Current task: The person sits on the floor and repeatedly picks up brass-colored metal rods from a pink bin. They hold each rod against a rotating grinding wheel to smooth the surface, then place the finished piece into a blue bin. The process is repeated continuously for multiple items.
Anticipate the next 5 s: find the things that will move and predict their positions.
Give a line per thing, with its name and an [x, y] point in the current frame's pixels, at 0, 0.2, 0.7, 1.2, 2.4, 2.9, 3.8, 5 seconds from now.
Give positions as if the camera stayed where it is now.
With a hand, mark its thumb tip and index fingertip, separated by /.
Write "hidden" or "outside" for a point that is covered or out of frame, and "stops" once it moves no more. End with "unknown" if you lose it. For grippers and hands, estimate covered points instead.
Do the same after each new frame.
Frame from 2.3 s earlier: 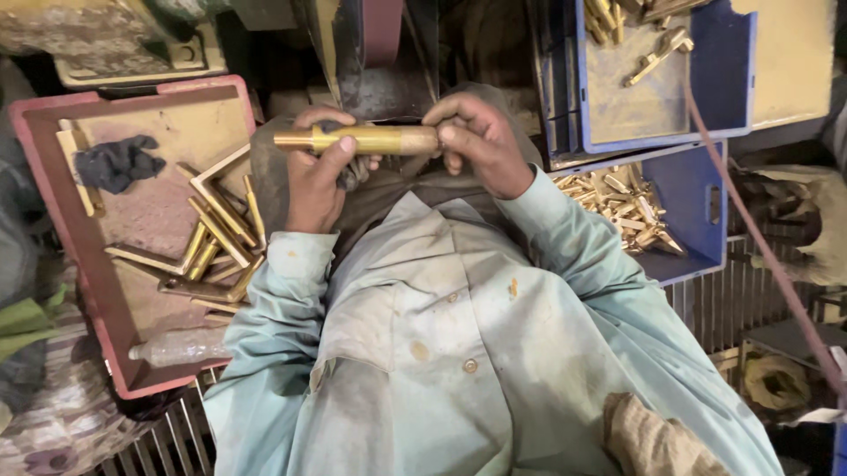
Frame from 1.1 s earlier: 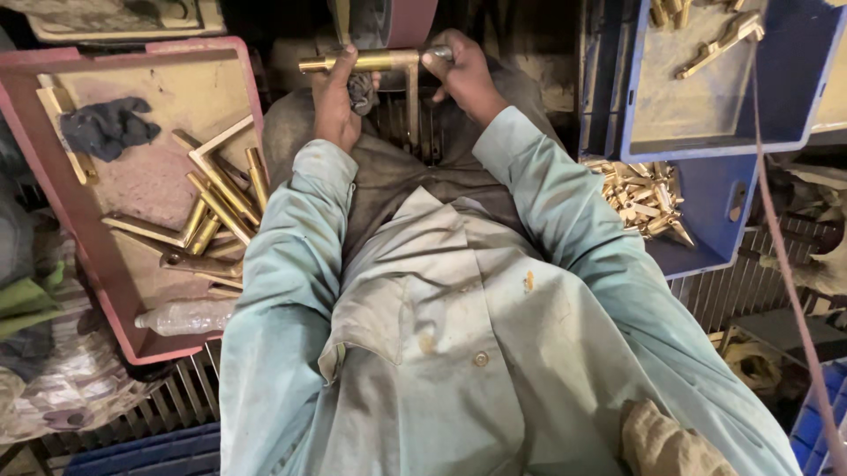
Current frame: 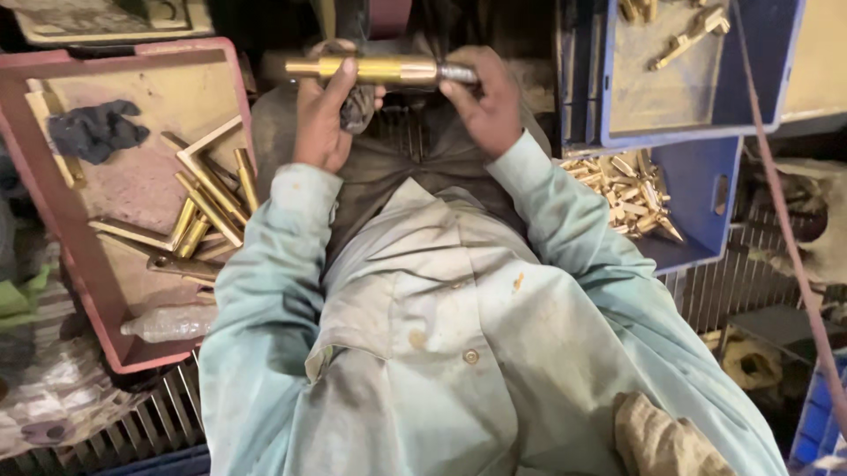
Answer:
L-shaped brass handle: [371, 69] [373, 100] [355, 63] [354, 64] [349, 63] [350, 68] [348, 65] [351, 61]
short steel holder pin: [458, 73] [472, 104] [427, 61] [422, 57] [418, 55] [415, 56] [419, 56] [429, 50]
crumpled dark grey rag: [357, 108] [362, 139] [344, 98] stops
left hand: [351, 68]/[348, 55] [361, 100]/[351, 76] [338, 54]/[338, 52] [339, 53]/[337, 55] [332, 61]/[326, 49] [336, 53]/[337, 63] [342, 58]/[339, 55] [346, 59]/[333, 45]
right hand: [443, 88]/[453, 66] [454, 112]/[472, 84] [416, 71]/[418, 60] [412, 62]/[416, 60] [413, 63]/[414, 50] [407, 50]/[407, 52] [411, 51]/[413, 53] [417, 53]/[419, 43]

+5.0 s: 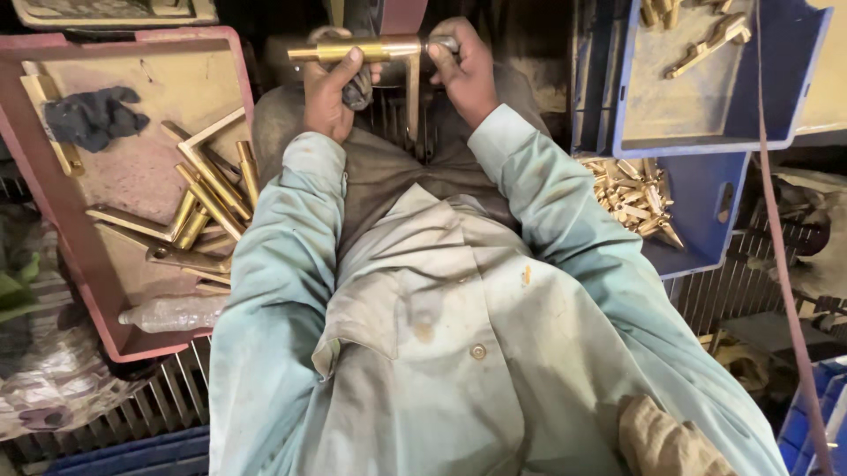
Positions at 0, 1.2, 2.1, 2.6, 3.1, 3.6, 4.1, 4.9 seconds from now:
short steel holder pin: [442, 45] [417, 53] [439, 44] [438, 52] [440, 52] [438, 53] [432, 50] [444, 106]
left hand: [357, 50]/[345, 34] [347, 43]/[344, 51] [357, 56]/[338, 34] [351, 51]/[340, 34] [355, 49]/[345, 42] [355, 42]/[355, 52] [350, 56]/[339, 39] [310, 20]/[326, 30]
right hand: [430, 48]/[433, 38] [421, 38]/[421, 47] [435, 48]/[435, 35] [430, 60]/[434, 45] [429, 51]/[431, 47] [427, 44]/[430, 49] [423, 57]/[427, 44] [430, 108]/[437, 93]

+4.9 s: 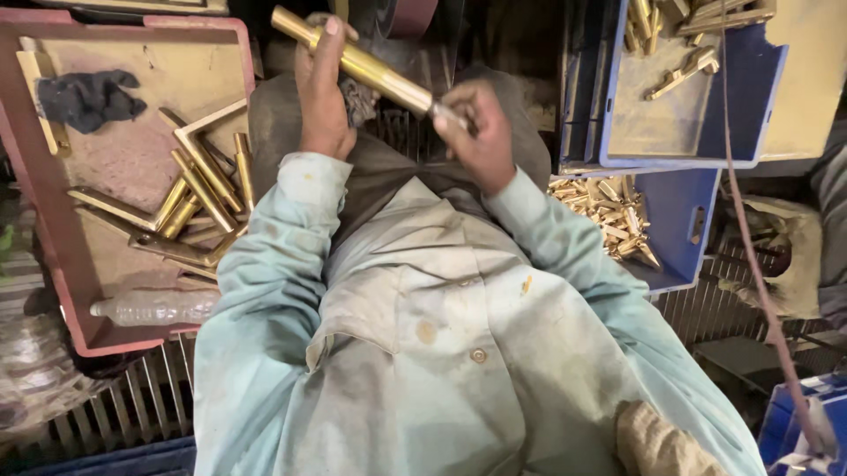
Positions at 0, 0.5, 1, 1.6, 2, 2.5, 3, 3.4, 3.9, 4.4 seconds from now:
L-shaped brass handle: [363, 66] [357, 135] [162, 176] [123, 225] stops
L-shaped brass handle: hidden hidden hidden hidden hidden hidden [595, 7] outside [545, 45] [588, 86]
short steel holder pin: [453, 118] [431, 223] [397, 164] [395, 169] [413, 157] [553, 122] [609, 49] [577, 61] [547, 72] [589, 108]
crumpled dark grey rag: [357, 102] [330, 102] [91, 156] [118, 165] [337, 152] [341, 143] [337, 120] [335, 106] [334, 98] [338, 94]
left hand: [331, 32]/[343, 44] [327, 121]/[348, 85] [120, 157]/[105, 140] [145, 156]/[128, 142] [328, 136]/[328, 104] [338, 128]/[352, 118] [342, 104]/[351, 93] [342, 82]/[349, 77] [344, 67]/[349, 64] [345, 71]/[349, 45]
right hand: [439, 119]/[445, 106] [423, 240]/[413, 208] [400, 179]/[403, 180] [403, 176]/[399, 183] [420, 166]/[410, 164] [541, 123]/[546, 119] [595, 46]/[606, 45] [564, 33]/[572, 20] [533, 73]/[545, 62] [573, 95]/[564, 100]

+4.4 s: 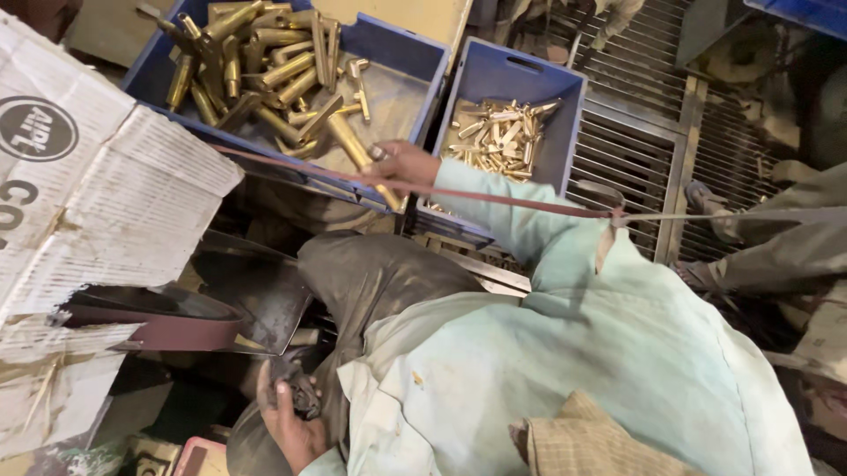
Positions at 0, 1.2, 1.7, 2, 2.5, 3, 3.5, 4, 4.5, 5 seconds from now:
L-shaped brass handle: [357, 153] [312, 375] [329, 397] [340, 401] [331, 429] [315, 396] [285, 424] [248, 362] [248, 340] [250, 341]
short steel holder pin: [379, 153] hidden hidden hidden [379, 377] [366, 335] [310, 354] [270, 298] [266, 281] [265, 282]
crumpled dark grey rag: [299, 387] hidden hidden hidden [335, 466] [282, 420] [302, 451] [269, 388] [269, 361] [272, 358]
right hand: [361, 174]/[365, 172] [341, 362]/[334, 350] [347, 402]/[332, 390] [366, 386]/[352, 375] [378, 413]/[350, 385] [364, 378]/[345, 353] [305, 354]/[295, 347] [270, 309]/[270, 302] [260, 293]/[264, 286] [260, 293]/[264, 287]

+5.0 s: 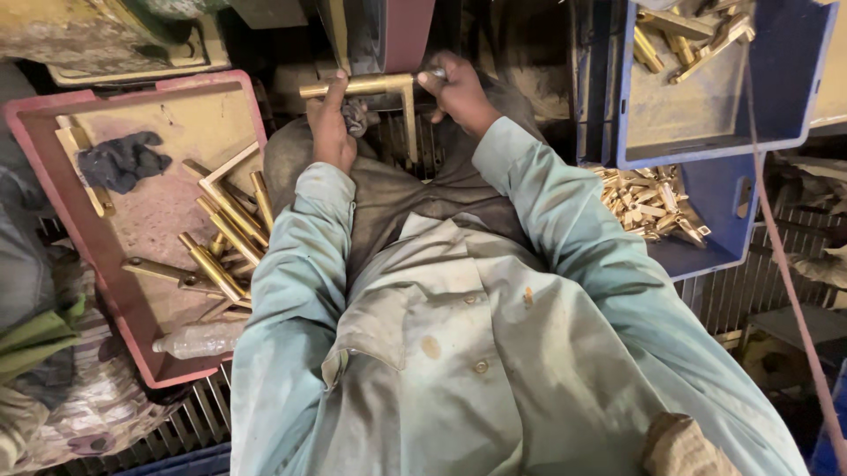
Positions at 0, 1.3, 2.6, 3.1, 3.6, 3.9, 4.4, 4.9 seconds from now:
L-shaped brass handle: [365, 86] [379, 125] [368, 83] stops
short steel holder pin: [433, 75] [476, 123] [437, 73] [436, 72] [433, 72] [425, 68] [436, 66] [436, 71]
crumpled dark grey rag: [355, 118] [358, 166] [361, 113] [355, 115] [355, 119] [356, 113] [354, 114] [360, 118]
left hand: [341, 71]/[342, 78] [355, 123]/[344, 104] [348, 73]/[338, 71] [345, 75]/[336, 69] [346, 79]/[337, 72] [342, 70]/[334, 80] [345, 78]/[335, 64] [351, 79]/[341, 70]
right hand: [420, 75]/[424, 76] [459, 135]/[471, 112] [423, 73]/[428, 73] [424, 78]/[429, 69] [425, 76]/[428, 69] [419, 65]/[419, 68] [428, 77]/[433, 61] [426, 70]/[428, 69]

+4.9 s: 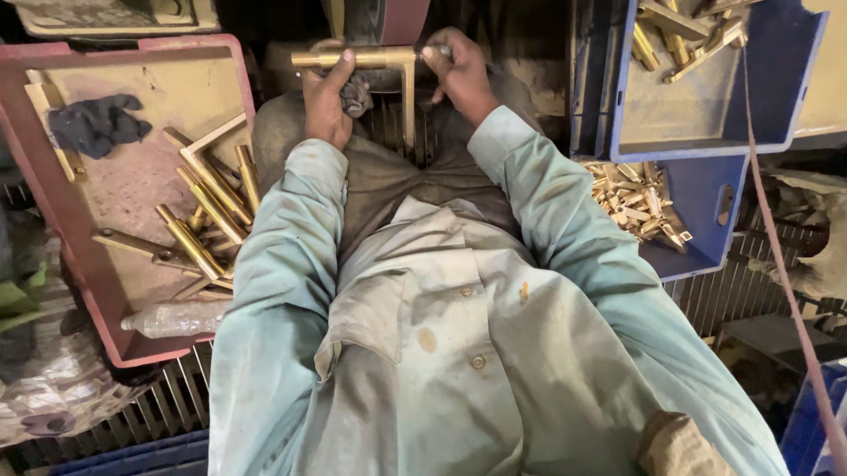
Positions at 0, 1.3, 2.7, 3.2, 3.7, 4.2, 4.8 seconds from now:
short steel holder pin: [435, 53] [442, 50] [428, 58] [446, 45] [435, 49] [416, 59] hidden
left hand: [348, 53]/[337, 43] [350, 58]/[337, 47] [354, 45]/[348, 58] [357, 57]/[343, 36] [352, 61]/[339, 43] [347, 56]/[347, 62] [346, 53]/[347, 65]

